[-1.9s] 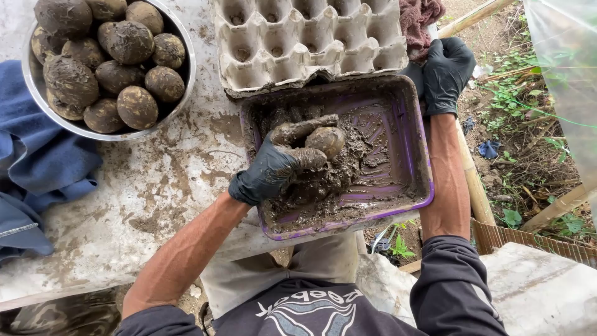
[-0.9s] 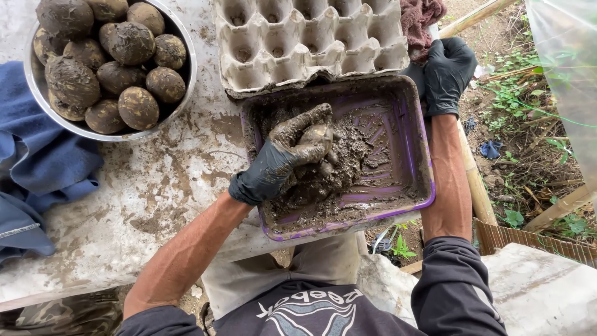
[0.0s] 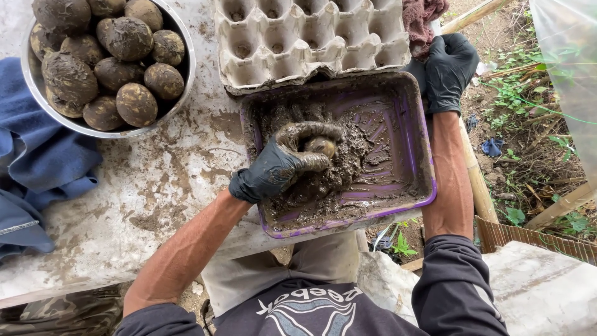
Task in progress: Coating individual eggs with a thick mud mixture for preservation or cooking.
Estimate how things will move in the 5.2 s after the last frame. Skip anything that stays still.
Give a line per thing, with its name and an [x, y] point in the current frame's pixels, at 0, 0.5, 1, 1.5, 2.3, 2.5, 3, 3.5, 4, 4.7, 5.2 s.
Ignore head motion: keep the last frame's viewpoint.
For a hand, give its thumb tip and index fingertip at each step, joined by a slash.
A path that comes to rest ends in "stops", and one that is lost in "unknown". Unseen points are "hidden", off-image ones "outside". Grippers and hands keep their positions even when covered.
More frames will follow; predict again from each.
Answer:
mud-coated egg: [319, 149] [312, 147] [299, 147] [302, 155] [306, 147] [305, 140] [316, 141] [314, 140] [318, 136] [314, 142] [310, 142]
left hand: [331, 161]/[339, 135] [310, 127]/[330, 115] [327, 146]/[309, 150] [291, 120]/[323, 143] [305, 117]/[331, 124] [297, 116]/[323, 107] [335, 170]/[338, 115] [318, 135]/[314, 151] [318, 132]/[323, 98] [331, 154]/[338, 126] [301, 124]/[315, 109]

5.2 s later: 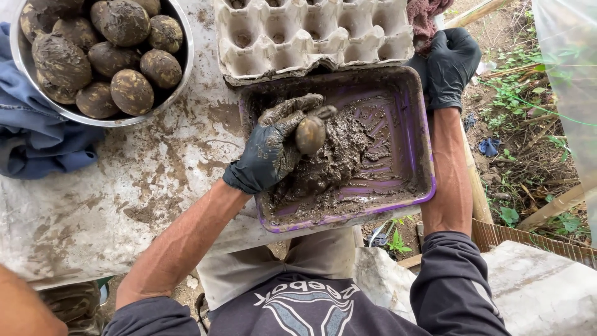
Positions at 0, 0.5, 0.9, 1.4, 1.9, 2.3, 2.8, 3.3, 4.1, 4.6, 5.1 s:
mud-coated egg: [311, 135] [327, 134] [318, 143] [311, 143] [322, 138] [320, 135] [329, 127] [315, 126] [314, 113] [297, 129] [309, 128]
left hand: [302, 117]/[316, 102] [328, 144]/[334, 109] [338, 177]/[336, 121] [308, 117]/[329, 110] [314, 127]/[329, 104] [323, 140]/[327, 106] [317, 130]/[333, 108] [330, 138]/[335, 106] [288, 103]/[327, 97] [325, 135]/[314, 119] [296, 108]/[308, 90]

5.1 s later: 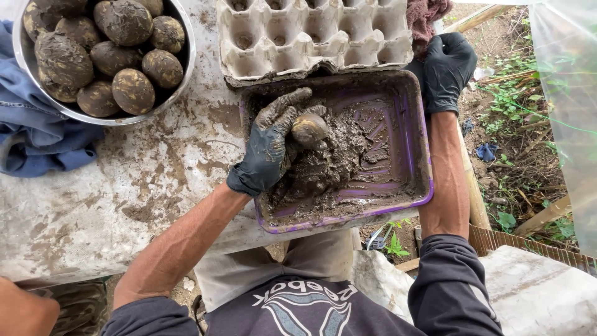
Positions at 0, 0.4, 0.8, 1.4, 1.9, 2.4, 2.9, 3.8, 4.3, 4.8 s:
mud-coated egg: [309, 130] [309, 126] [302, 128] [294, 119] [298, 129] [312, 125] [305, 129] [306, 137] [318, 136] [306, 129]
left hand: [296, 109]/[308, 92] [293, 109]/[318, 101] [325, 128]/[318, 116] [316, 123]/[299, 99] [292, 103]/[318, 110] [297, 108]/[317, 94] [326, 148]/[321, 115] [323, 132]/[329, 134] [320, 148]/[337, 108] [295, 104]/[311, 119]

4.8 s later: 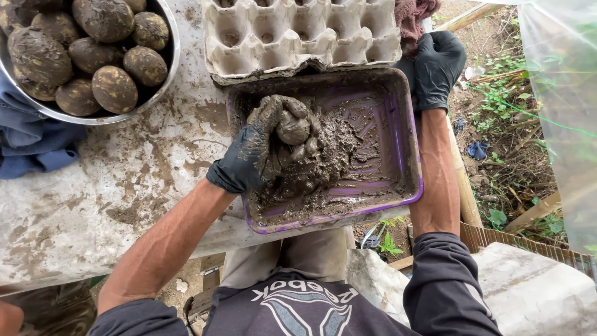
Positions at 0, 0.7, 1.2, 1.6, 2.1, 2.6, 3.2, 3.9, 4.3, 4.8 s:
mud-coated egg: [293, 128] [294, 126] [290, 128] [298, 133] [305, 130] [298, 137] [285, 129] [290, 132] [293, 127] [291, 145]
left hand: [281, 102]/[298, 118] [317, 145]/[313, 119] [285, 111]/[304, 102] [320, 142]/[321, 109] [319, 139]/[328, 112] [302, 106]/[310, 122] [273, 96]/[298, 101] [290, 108]/[287, 141] [281, 102]/[299, 130] [297, 111]/[296, 137]

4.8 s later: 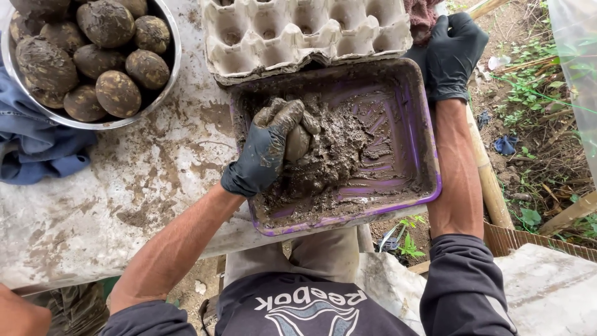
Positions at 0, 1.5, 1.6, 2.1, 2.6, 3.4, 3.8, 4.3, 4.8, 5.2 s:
mud-coated egg: [295, 142] hidden hidden [279, 113] stops
left hand: [300, 106]/[300, 133] [260, 119]/[250, 113] [267, 134]/[264, 116] [326, 124]/[312, 153] [339, 101]/[345, 109] [367, 85]/[349, 74] [403, 101]/[419, 71] [409, 144]/[400, 145] [403, 125]/[421, 99] [400, 110]/[423, 100]
right hand: [444, 13]/[446, 38] [448, 20]/[450, 42] [446, 19]/[452, 44] [440, 24]/[447, 41] [434, 23]/[443, 55] [433, 22]/[442, 51] [432, 24]/[442, 54] [436, 31]/[446, 46] [438, 129]/[432, 128] [425, 107]/[423, 106]

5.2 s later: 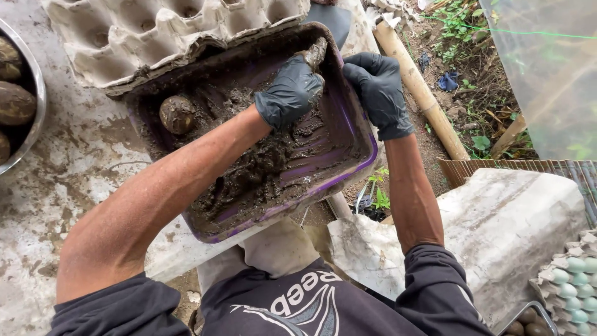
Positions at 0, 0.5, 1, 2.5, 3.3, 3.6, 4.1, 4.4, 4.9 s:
purple plastic tray: [257, 130] [254, 129] [252, 130] [239, 125] [242, 123] [242, 123] [247, 126] stops
left hand: [320, 75]/[340, 59] [321, 113]/[326, 112] [288, 133]/[282, 148] [350, 157]/[341, 167] [334, 166]/[333, 170] [317, 172]/[323, 180] [245, 177]/[240, 181] [237, 152]/[246, 145] [240, 202]/[225, 208]

